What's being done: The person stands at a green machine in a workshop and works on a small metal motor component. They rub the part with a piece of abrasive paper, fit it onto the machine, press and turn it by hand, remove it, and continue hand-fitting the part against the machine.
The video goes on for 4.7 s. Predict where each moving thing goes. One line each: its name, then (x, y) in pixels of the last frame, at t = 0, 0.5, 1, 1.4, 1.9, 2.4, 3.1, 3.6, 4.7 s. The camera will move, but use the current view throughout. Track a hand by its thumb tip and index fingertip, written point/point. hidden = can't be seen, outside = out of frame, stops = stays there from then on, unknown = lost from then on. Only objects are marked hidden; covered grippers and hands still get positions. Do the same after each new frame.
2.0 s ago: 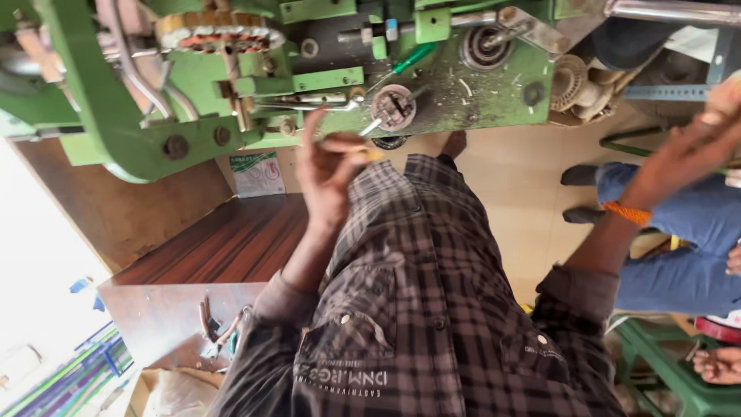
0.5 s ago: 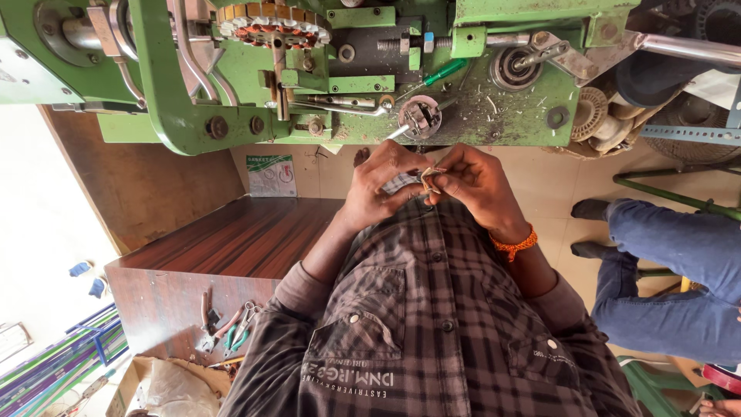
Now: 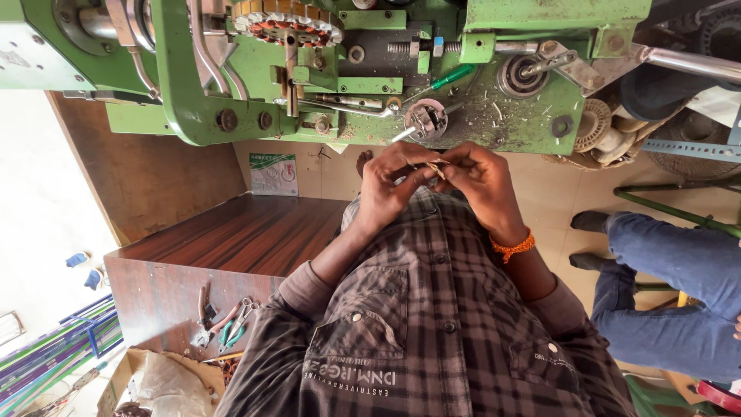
small piece of brown abrasive paper: (435, 168) (440, 165) (430, 178) (433, 152) (437, 136) (437, 137) (435, 134) (438, 139) hidden
left hand: (430, 172)/(433, 152) (430, 176)/(432, 158) (422, 185)/(420, 182) (421, 164)/(424, 116) (422, 139)/(436, 117) (426, 135)/(434, 117) (427, 136)/(436, 116) (428, 138)/(437, 114) (416, 144)/(433, 122)
right hand: (448, 167)/(443, 157) (446, 171)/(447, 160) (427, 184)/(435, 172) (440, 155)/(445, 151) (434, 136)/(441, 134) (434, 134)/(442, 133) (436, 135)/(443, 137) (441, 144)/(445, 138) (466, 143)/(470, 118)

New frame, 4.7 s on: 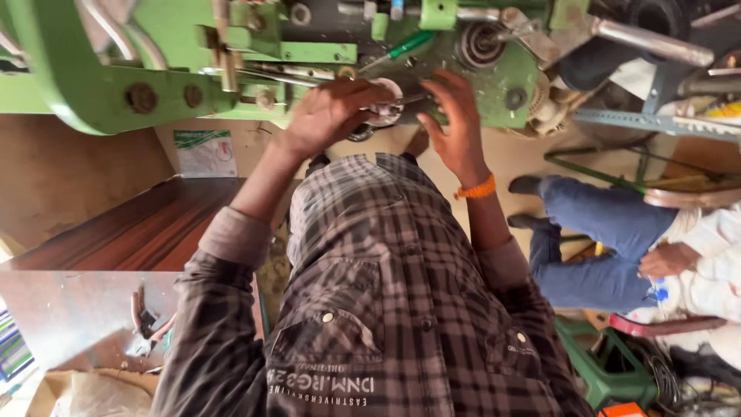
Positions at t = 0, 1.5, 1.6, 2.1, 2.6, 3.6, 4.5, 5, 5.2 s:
left hand: (374, 119)/(391, 95) (386, 127)/(402, 93) (390, 127)/(399, 90) (402, 126)/(406, 86) (401, 129)/(407, 82) (416, 126)/(414, 91) (408, 125)/(408, 93) stops
right hand: (424, 116)/(429, 89) (417, 115)/(414, 100) (417, 114)/(413, 100) (412, 114)/(411, 101) (417, 113)/(416, 101) (418, 63)/(408, 49) (409, 98)/(405, 87) (413, 106)/(402, 71) (419, 104)/(398, 70)

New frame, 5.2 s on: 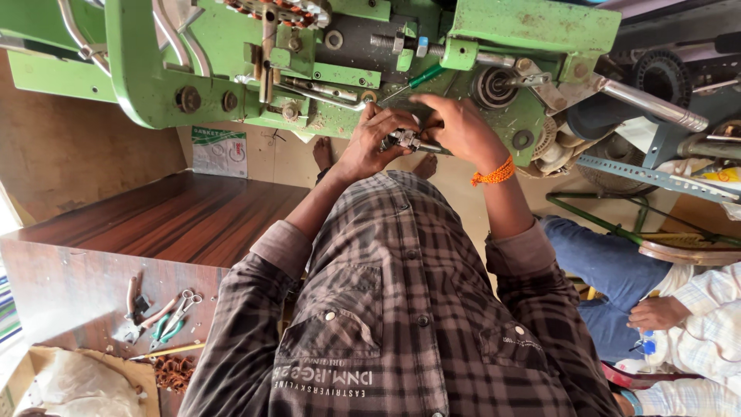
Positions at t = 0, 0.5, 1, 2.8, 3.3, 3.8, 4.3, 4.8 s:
small round metal motor component with shaft: (404, 137) (406, 132) (408, 117) hidden hidden hidden (392, 103) (396, 119)
left hand: (416, 154)/(419, 125) (418, 147)/(423, 119) (420, 130)/(427, 102) (415, 120)/(418, 70) (414, 119)/(420, 67) (419, 126)/(421, 81) (410, 110)/(415, 67) (410, 130)/(410, 101)
right hand: (428, 133)/(412, 100) (418, 122)/(423, 95) (414, 102)/(413, 97) unknown

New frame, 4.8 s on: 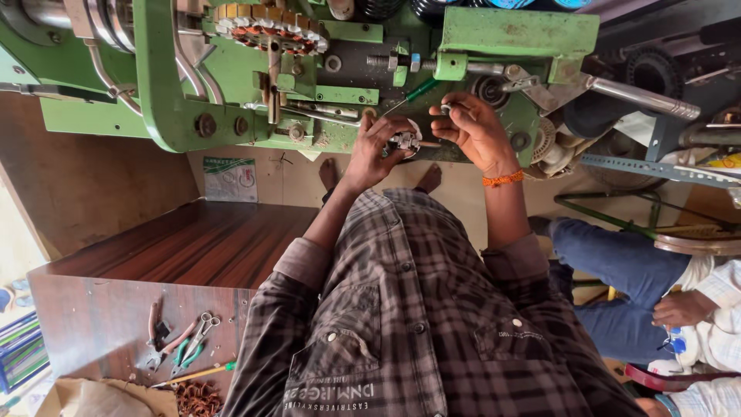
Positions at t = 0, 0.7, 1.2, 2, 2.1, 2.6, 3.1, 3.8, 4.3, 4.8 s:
right hand: (450, 103)/(440, 92) (417, 134)/(415, 127) (422, 136)/(418, 128) (414, 129)/(413, 126) stops

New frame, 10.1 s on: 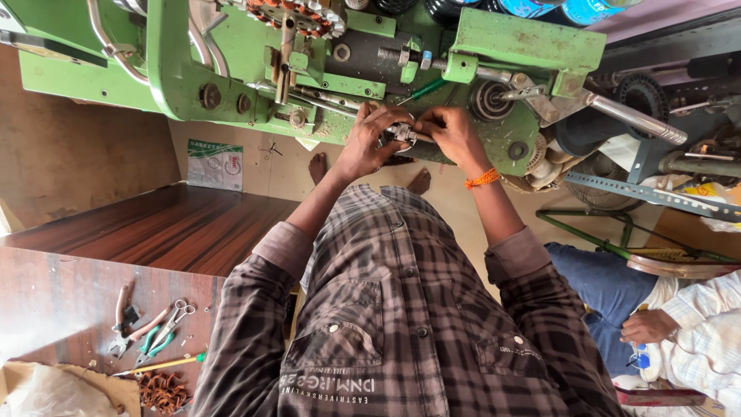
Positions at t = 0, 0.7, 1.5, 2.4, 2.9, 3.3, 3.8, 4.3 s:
small round metal motor component with shaft: (401, 133) (399, 131) (398, 131) (393, 139) (403, 127) (391, 118) stops
left hand: (416, 147)/(418, 114) (412, 145)/(415, 112) (403, 157)/(415, 105) (406, 156)/(408, 114) (396, 144)/(398, 102) (407, 141)/(400, 74) (407, 126)/(397, 96) (405, 135)/(408, 99)
right hand: (410, 120)/(411, 120) (411, 123)/(411, 118) (408, 117)/(407, 116) (406, 129)/(407, 125) (408, 114)/(395, 110) (392, 95)/(387, 98) (394, 97)/(390, 95) (392, 96)/(388, 83)

